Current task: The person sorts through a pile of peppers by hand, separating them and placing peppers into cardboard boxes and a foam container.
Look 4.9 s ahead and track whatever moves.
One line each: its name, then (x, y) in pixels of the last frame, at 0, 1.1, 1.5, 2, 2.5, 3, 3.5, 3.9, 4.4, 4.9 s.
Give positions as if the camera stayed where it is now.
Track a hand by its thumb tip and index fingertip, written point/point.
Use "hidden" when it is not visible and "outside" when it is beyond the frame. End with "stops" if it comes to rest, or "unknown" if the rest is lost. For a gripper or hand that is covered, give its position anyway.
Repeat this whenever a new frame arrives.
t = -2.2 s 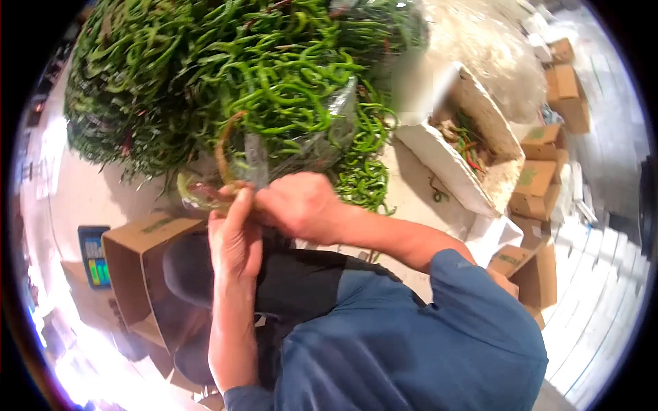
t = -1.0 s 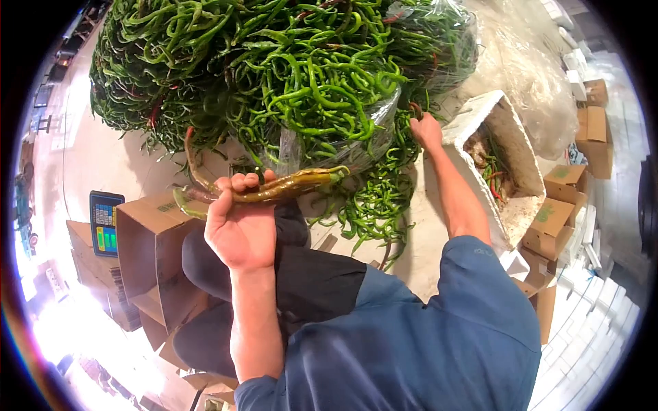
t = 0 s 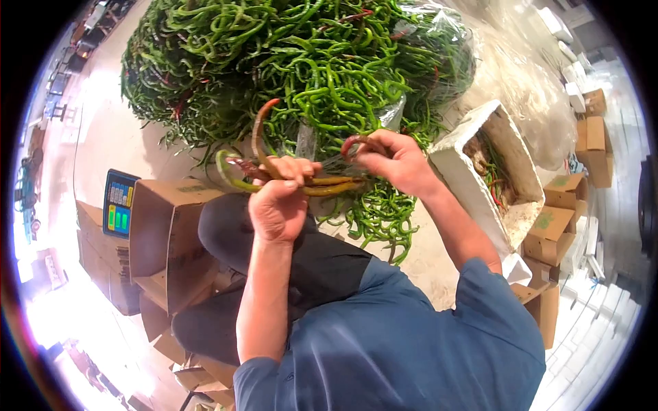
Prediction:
bunch of reddish-brown peppers: (283, 183) (258, 195) (255, 199) (245, 203) (265, 198) (281, 198) (284, 225) (307, 229) (302, 230) (282, 187)
yellow-green pepper: (252, 187) (234, 193) (231, 197) (222, 201) (242, 203) (267, 206) (283, 223) (285, 243) (290, 227) (493, 84)
curled dark red pepper: (360, 142) (318, 209) (316, 209) (312, 234) (321, 235) (345, 231) (348, 246) (351, 228) (349, 225) (500, 143)
left hand: (290, 186)/(285, 177) (280, 205)/(268, 185) (272, 220)/(267, 184) (267, 234)/(260, 197) (280, 227)/(274, 192) (298, 212)/(288, 199) (302, 208)/(302, 200) (323, 215)/(322, 200) (322, 207)/(319, 181) (281, 180)/(278, 159)
right hand: (364, 161)/(360, 157) (313, 230)/(306, 215) (313, 222)/(304, 206) (308, 238)/(306, 227) (309, 229)/(309, 217) (333, 208)/(319, 206) (341, 212)/(316, 207) (351, 216)/(324, 194) (343, 210)/(323, 193) (487, 147)/(489, 136)

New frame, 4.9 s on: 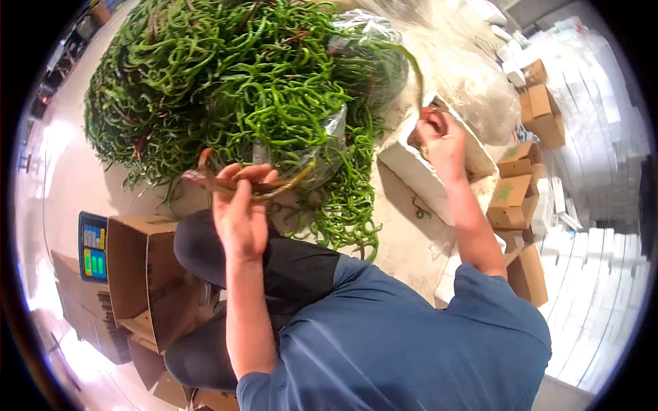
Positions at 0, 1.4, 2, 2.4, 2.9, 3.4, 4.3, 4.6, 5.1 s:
bunch of reddish-brown peppers: (247, 188) (258, 194) (221, 195) hidden (127, 376) hidden hidden hidden hidden
curled dark red pepper: (432, 118) (344, 140) (218, 161) hidden (124, 373) hidden hidden hidden hidden
left hand: (245, 182)/(240, 164) (267, 179)/(274, 173) (236, 193)/(221, 168) unknown
right hand: (421, 124)/(420, 115) (345, 115)/(320, 119) (220, 177)/(205, 157) (195, 189)/(183, 173) (295, 194)/(296, 200) (312, 226)/(318, 221) (366, 207)/(375, 200) (360, 141)/(358, 134) (371, 178)/(369, 176)

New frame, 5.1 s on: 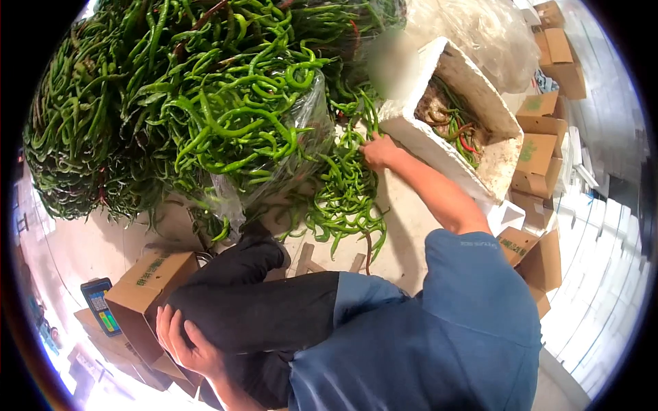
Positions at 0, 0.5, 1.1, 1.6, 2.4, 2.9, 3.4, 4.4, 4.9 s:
long olive-brown pepper: hidden hidden hidden hidden (345, 159) (372, 125) (380, 113) (400, 85) (353, 77)
small bright red pepper: hidden hidden hidden hidden (339, 124) (339, 124) (345, 109) (415, 105) (447, 106)
right hand: (370, 161)/(367, 155) (336, 123)/(345, 127) (338, 111)/(347, 113) (347, 117)/(350, 119) (346, 176)/(346, 170) (368, 139)/(370, 138) (338, 121)/(347, 120) (429, 116)/(434, 106) (359, 91)/(366, 92)

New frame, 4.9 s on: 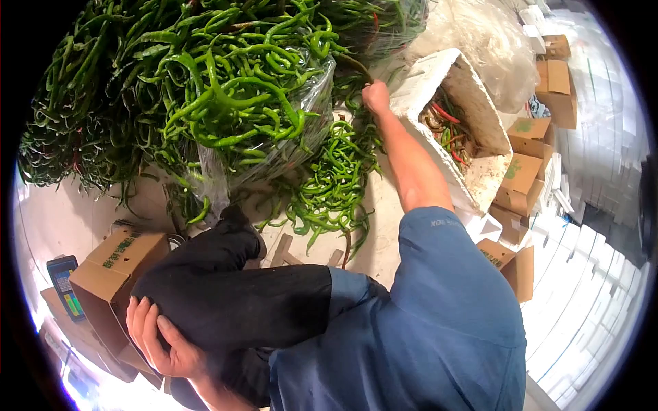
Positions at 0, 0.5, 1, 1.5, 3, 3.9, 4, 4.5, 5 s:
long olive-brown pepper: (360, 70) (427, 114) (291, 251) (195, 315) (147, 395) (141, 408) outside (163, 395) hidden
curved olive-green pepper: (368, 90) (408, 118) (263, 271) (191, 333) hidden hidden hidden hidden hidden
left hand: (157, 319)/(153, 307) (161, 316)/(156, 305) (213, 284)/(249, 265) (150, 316)/(154, 276) (129, 407)/(111, 398) outside outside (163, 398)/(162, 393) (157, 386)/(158, 379)
right hand: (364, 85)/(370, 87) (412, 136)/(389, 131) (294, 269)/(240, 298) (214, 330)/(226, 346) unknown

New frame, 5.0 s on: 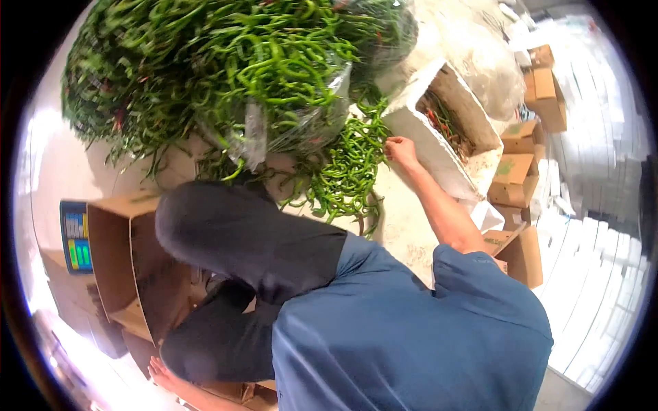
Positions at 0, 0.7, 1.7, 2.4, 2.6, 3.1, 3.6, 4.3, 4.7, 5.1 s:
long curved bright green pepper: hidden hidden hidden hidden hidden hidden hidden (388, 86) (360, 108) (341, 131)
left hand: (147, 365)/(150, 360) (149, 345)/(145, 348) (148, 335)/(145, 340) (135, 345)/(135, 348) (133, 343)/(130, 345) (142, 342)/(134, 344) (136, 345)/(128, 346) (116, 309)/(108, 301) (351, 156)/(343, 144) (341, 123)/(333, 115)
right hand: (386, 143)/(385, 141) (362, 122)/(363, 123) (379, 95)/(379, 92) (432, 119)/(434, 120) (422, 132)/(424, 130) (421, 130)/(421, 109) (384, 144)/(386, 146) (402, 139)/(407, 117) (412, 138)/(382, 128) (390, 154)/(366, 154)

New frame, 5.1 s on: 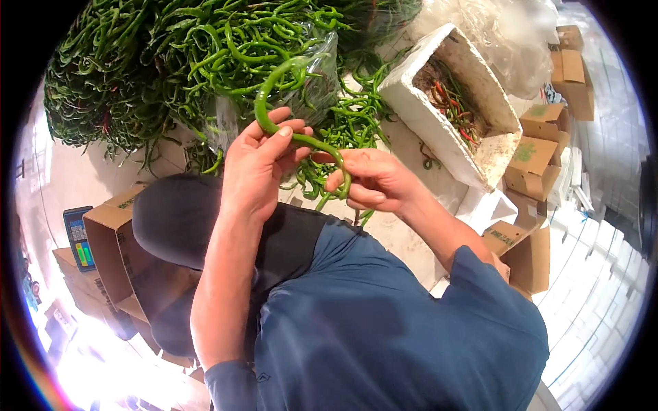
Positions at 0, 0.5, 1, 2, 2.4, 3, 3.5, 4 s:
long curved bright green pepper: (288, 135) (238, 156) (236, 159) (178, 189) (127, 269) (118, 315) (120, 326) (121, 323)
long red-brown pepper: (357, 218) (357, 218) (357, 221) (238, 164) (124, 296) (110, 398) hidden hidden
left hand: (284, 126)/(283, 112) (229, 143)/(233, 136) (215, 149)/(227, 141) (210, 184)/(203, 166) (148, 264)/(136, 245) (118, 316)/(109, 306) (118, 329)/(108, 317) (121, 321)/(114, 320)
right hand: (350, 160)/(322, 159) (382, 199)/(385, 210) (355, 203)/(358, 203) (349, 88)/(329, 73) (210, 145)/(182, 132) (77, 372)/(76, 373) (100, 374)/(96, 368) (114, 271)/(113, 264)

